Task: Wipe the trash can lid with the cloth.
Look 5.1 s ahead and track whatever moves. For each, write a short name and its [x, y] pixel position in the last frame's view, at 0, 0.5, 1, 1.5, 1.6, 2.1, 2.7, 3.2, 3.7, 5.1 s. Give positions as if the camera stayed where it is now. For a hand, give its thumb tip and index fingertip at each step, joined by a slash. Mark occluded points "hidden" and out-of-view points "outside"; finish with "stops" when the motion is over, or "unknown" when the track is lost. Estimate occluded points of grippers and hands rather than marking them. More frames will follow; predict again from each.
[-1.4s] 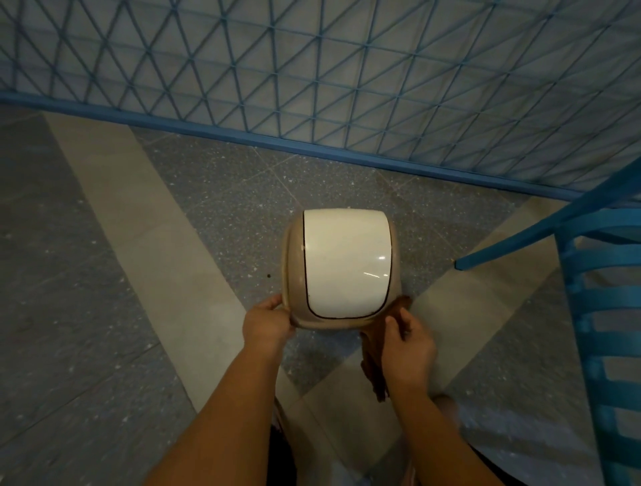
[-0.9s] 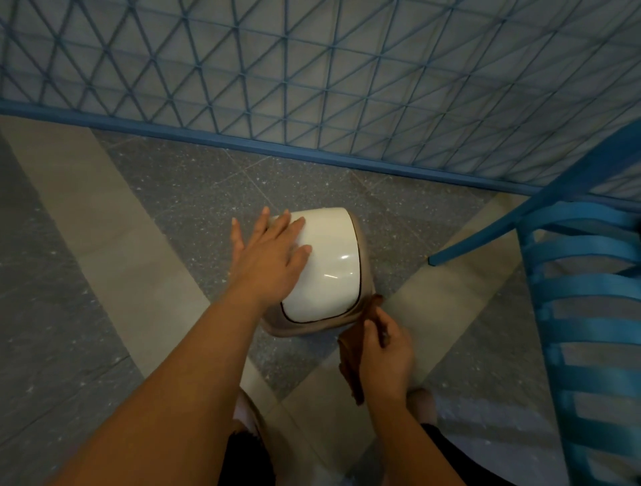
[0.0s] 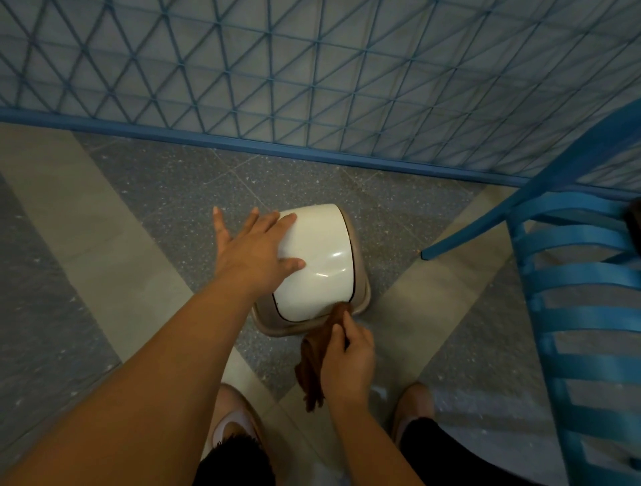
brown cloth: [317, 356] [256, 359] [253, 352] [341, 364] [346, 362] [269, 378] [268, 247] [261, 252] [377, 222] [354, 315]
beige trash can with white swing lid: [309, 269] [310, 268] [308, 272] [304, 273] [304, 273] [304, 267] [303, 265] [307, 267] [301, 270] [298, 257]
left hand: [305, 252]/[292, 204] [306, 255]/[294, 206] [303, 260]/[296, 209] [226, 270]/[215, 257] [235, 304]/[236, 298] [252, 315]/[250, 313] [254, 329]/[268, 325] [254, 326]/[259, 322] [253, 326]/[255, 324] [252, 301]/[247, 299]
right hand: [338, 324]/[342, 307] [270, 330]/[277, 305] [266, 320]/[264, 293] [352, 340]/[353, 319] [357, 339]/[356, 320] [278, 347]/[272, 326] [247, 293]/[233, 285] [255, 298]/[239, 298] [391, 204]/[377, 186] [360, 288]/[362, 274]

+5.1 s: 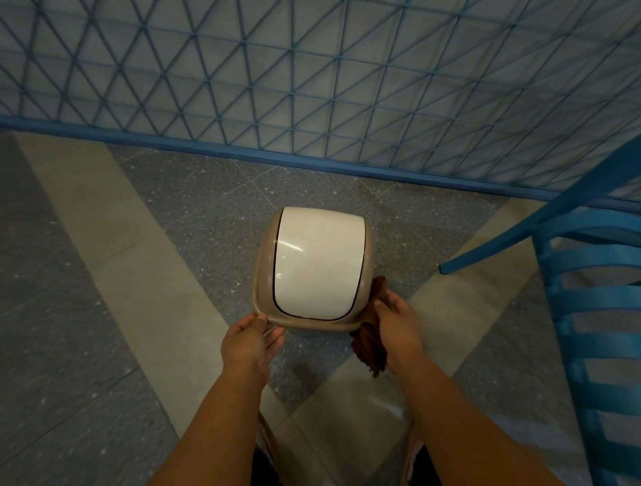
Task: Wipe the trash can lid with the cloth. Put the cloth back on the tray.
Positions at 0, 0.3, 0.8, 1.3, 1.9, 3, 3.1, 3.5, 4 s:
brown cloth: [370, 331] [371, 330] [380, 333] [404, 307] [482, 277] outside outside outside outside
beige trash can with white swing lid: [314, 269] [315, 269] [309, 252] stops
left hand: [268, 312]/[263, 310] [268, 312]/[262, 311] [357, 326]/[355, 345] [397, 284]/[384, 271] [445, 268]/[424, 239] outside outside outside outside
right hand: [377, 303]/[378, 288] [380, 303]/[379, 288] [405, 319]/[392, 300] [440, 268]/[409, 265] [550, 255]/[549, 233] outside outside outside outside

